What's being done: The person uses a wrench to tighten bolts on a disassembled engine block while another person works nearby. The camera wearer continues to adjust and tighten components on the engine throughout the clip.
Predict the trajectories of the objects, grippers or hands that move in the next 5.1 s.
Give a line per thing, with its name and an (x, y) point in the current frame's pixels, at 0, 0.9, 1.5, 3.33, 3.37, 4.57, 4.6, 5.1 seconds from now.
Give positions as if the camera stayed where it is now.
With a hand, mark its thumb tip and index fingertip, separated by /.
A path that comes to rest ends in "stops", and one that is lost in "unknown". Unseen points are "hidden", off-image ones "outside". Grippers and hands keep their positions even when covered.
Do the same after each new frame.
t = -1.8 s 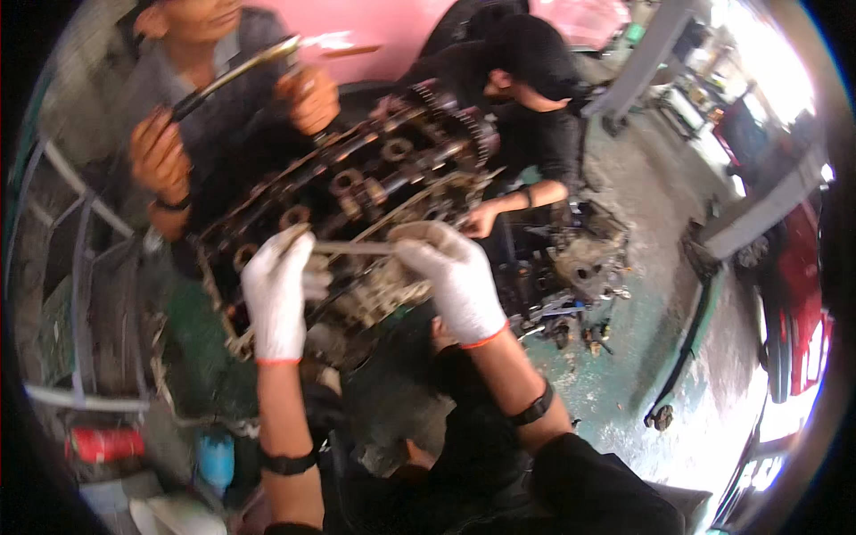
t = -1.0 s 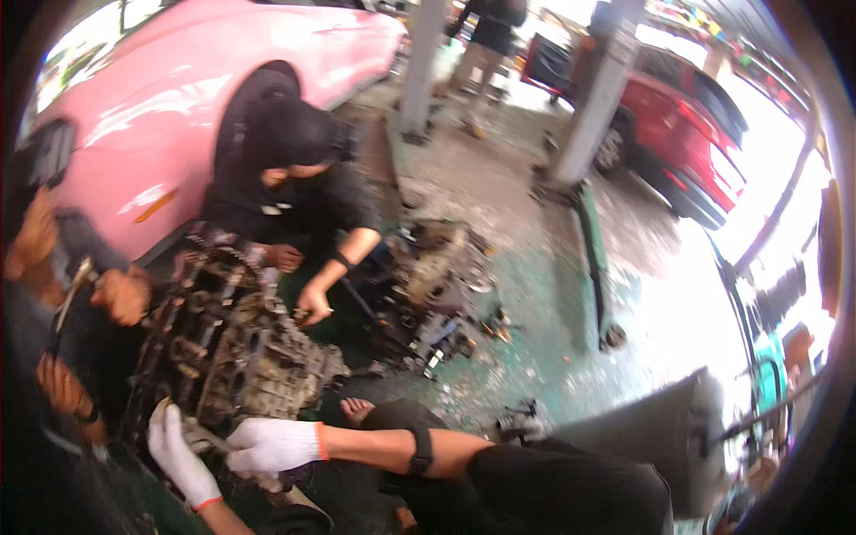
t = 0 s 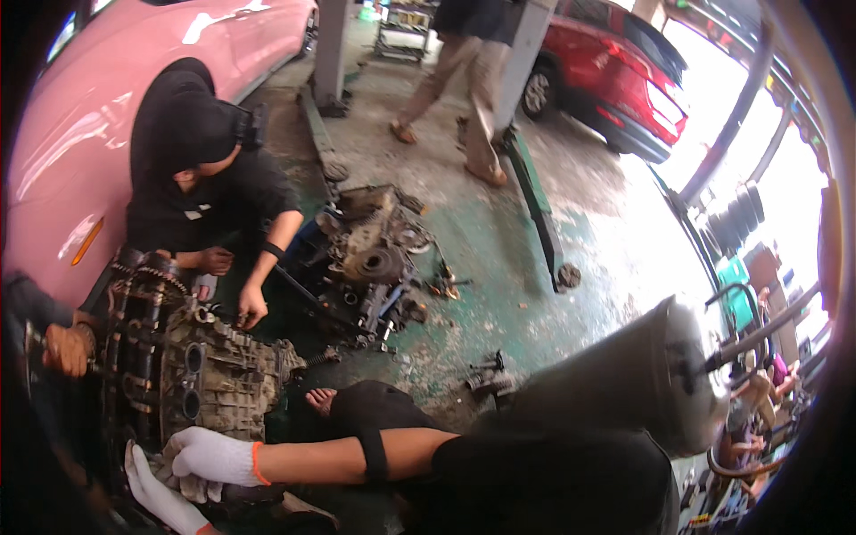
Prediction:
silver combination wrench: (158, 461) (168, 428) (172, 427) (193, 485) (193, 485) (174, 437) (174, 432) (162, 413)
right hand: (179, 468)/(169, 468) (176, 407)/(174, 407) (177, 401)/(177, 406) (200, 500)/(215, 512) (201, 510)/(212, 523) (186, 436)/(203, 460) (183, 421)/(197, 447) (167, 377)/(166, 384)

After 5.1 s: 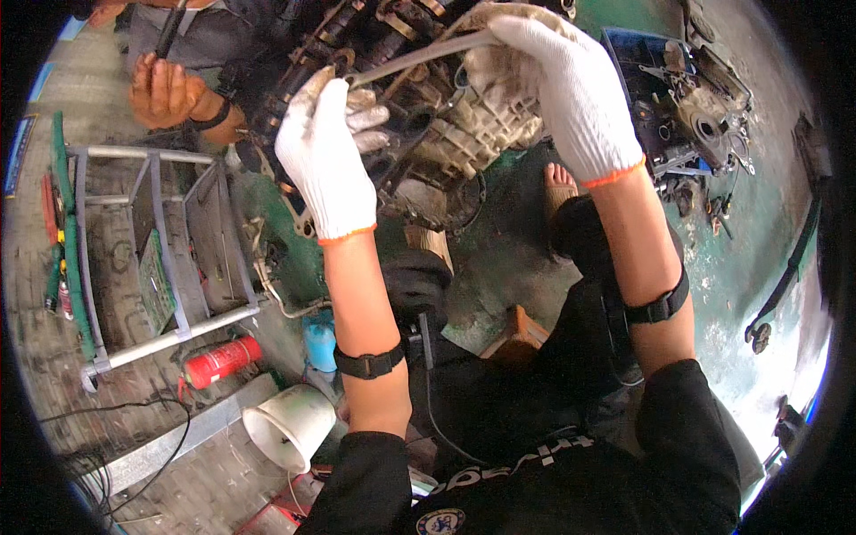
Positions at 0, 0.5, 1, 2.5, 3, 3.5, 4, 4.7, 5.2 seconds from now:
silver combination wrench: (431, 52) (438, 96) (389, 122) (395, 53) (388, 54) (383, 55) (378, 56) (390, 47) (406, 58)
left hand: (338, 81)/(329, 73) (342, 72)/(337, 67) (345, 65)/(346, 65) (347, 73)/(343, 66) (345, 67)/(348, 70) (345, 72)/(349, 74) (348, 76)/(348, 72) stops
right hand: (500, 12)/(480, 22) (457, 140)/(460, 161) (373, 150)/(372, 169) (479, 0)/outside outside outside outside/(434, 3) (414, 55)/(398, 5) (439, 53)/(437, 31)

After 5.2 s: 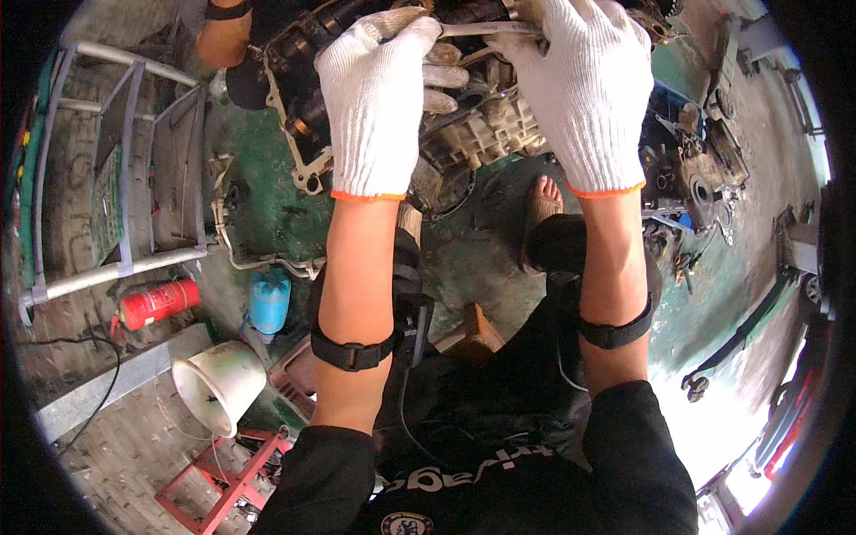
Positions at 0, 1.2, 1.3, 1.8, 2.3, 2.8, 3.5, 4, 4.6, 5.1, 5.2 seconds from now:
silver combination wrench: (492, 28) (510, 46) (512, 49) (494, 38) (492, 20) (485, 35) (494, 52) (508, 29) (520, 32) (510, 45) (510, 55)
left hand: (426, 22)/(420, 17) (426, 19)/(420, 11) (428, 19)/(421, 11) (418, 22)/(418, 15) (415, 22)/(417, 21) (426, 17)/(415, 13) (427, 1)/(433, 14) (422, 13)/(426, 14) (430, 15)/(428, 18) stops
right hand: (529, 39)/(541, 18) (591, 22)/(595, 25) (574, 30)/(607, 12) (549, 60)/(533, 31) (562, 21)/outside (523, 42)/(541, 44) (536, 84)/(518, 51) (612, 41)/(569, 17) (612, 42)/(579, 22) (588, 64)/(579, 64) (578, 76)/(574, 74)

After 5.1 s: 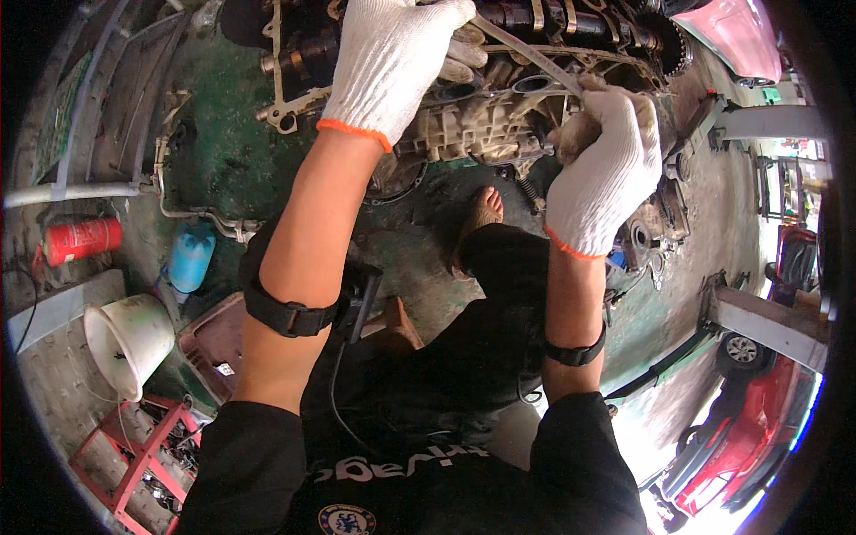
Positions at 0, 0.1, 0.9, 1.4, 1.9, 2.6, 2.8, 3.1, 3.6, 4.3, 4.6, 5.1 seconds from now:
silver combination wrench: (532, 55) (531, 63) (543, 63) (548, 65) (530, 27) (571, 27) (619, 98) hidden hidden hidden hidden hidden
left hand: (475, 2)/(465, 5) outside/(468, 1) (466, 4)/(454, 6) (468, 22)/(470, 9) (473, 4)/outside outside (420, 50)/(411, 40) (438, 100)/(426, 86) (433, 245)/(421, 239) (405, 223)/(394, 229) (406, 219)/(395, 224) (433, 219)/(427, 215)
right hand: (596, 95)/(588, 92) (585, 101)/(581, 99) (611, 120)/(599, 89) (624, 110)/(599, 83) (609, 104)/(586, 79) (622, 97)/(576, 38) (626, 129)/(588, 92) (690, 146)/(685, 134) (496, 187)/(505, 175) (463, 203)/(472, 194) (466, 208)/(474, 202) (621, 165)/(614, 150)

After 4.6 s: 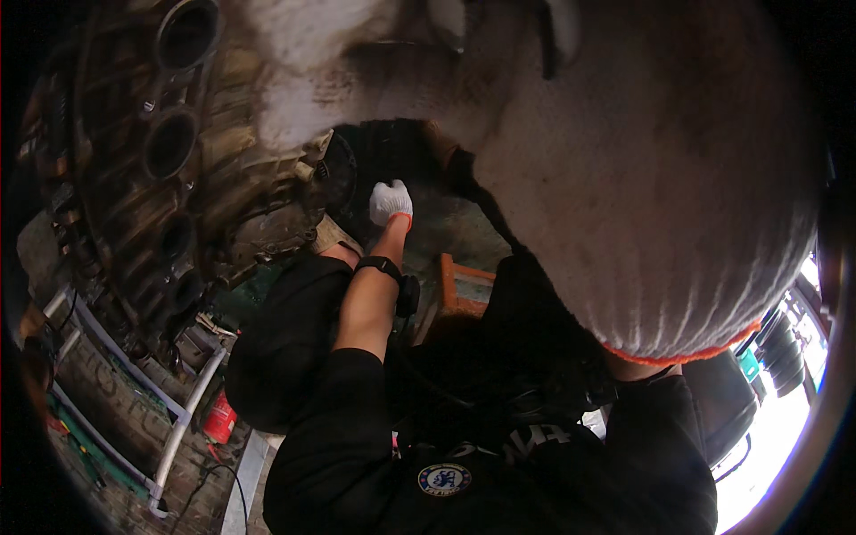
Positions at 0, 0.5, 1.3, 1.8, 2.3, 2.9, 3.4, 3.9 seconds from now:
silver combination wrench: hidden hidden (139, 70) (137, 155) (130, 257) (125, 299) (133, 340) (137, 309)
small dark metal tool bit: hidden (401, 166) (110, 375) (99, 319) (97, 321) (113, 311) (107, 296) hidden
left hand: (393, 179)/(390, 190) (399, 174)/(393, 174) (116, 381)/(102, 368) (103, 326)/(95, 312) (100, 320)/(92, 313) (115, 325)/(107, 306) (108, 313)/(107, 290) (105, 306)/(101, 282)
right hand: (433, 115)/(434, 102) outside (170, 189)/(153, 175) (185, 245)/(174, 229) (180, 316)/(188, 297) (155, 346)/(167, 309) (144, 363)/(156, 338) (124, 350)/(127, 293)

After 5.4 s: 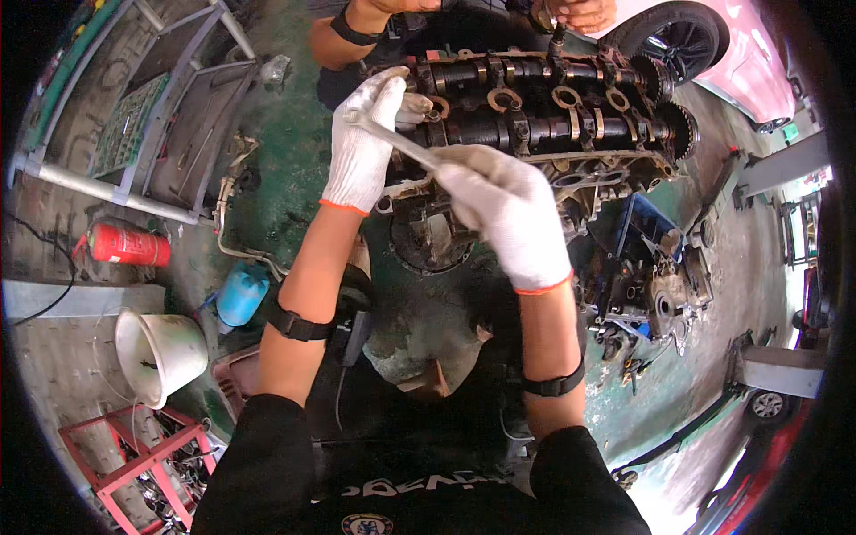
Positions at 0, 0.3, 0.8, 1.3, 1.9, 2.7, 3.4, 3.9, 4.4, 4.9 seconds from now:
silver combination wrench: (412, 150) (470, 141) (500, 132) (426, 161) (462, 142) (432, 169) (483, 140) (499, 140) (417, 168) (479, 142)
left hand: (400, 79)/(406, 73) (412, 91)/(412, 81) (436, 108)/(424, 91) (436, 103)/(427, 94) (420, 102)/(410, 88) (433, 106)/(425, 98) stops
right hand: (444, 164)/(431, 159) (501, 151)/(490, 155) (555, 131)/(535, 124) (419, 189)/(401, 197) (484, 169)/(464, 172) (423, 213)/(411, 213) (525, 156)/(504, 146) (558, 150)/(536, 143) (393, 206)/(385, 206) (516, 155)/(493, 157)

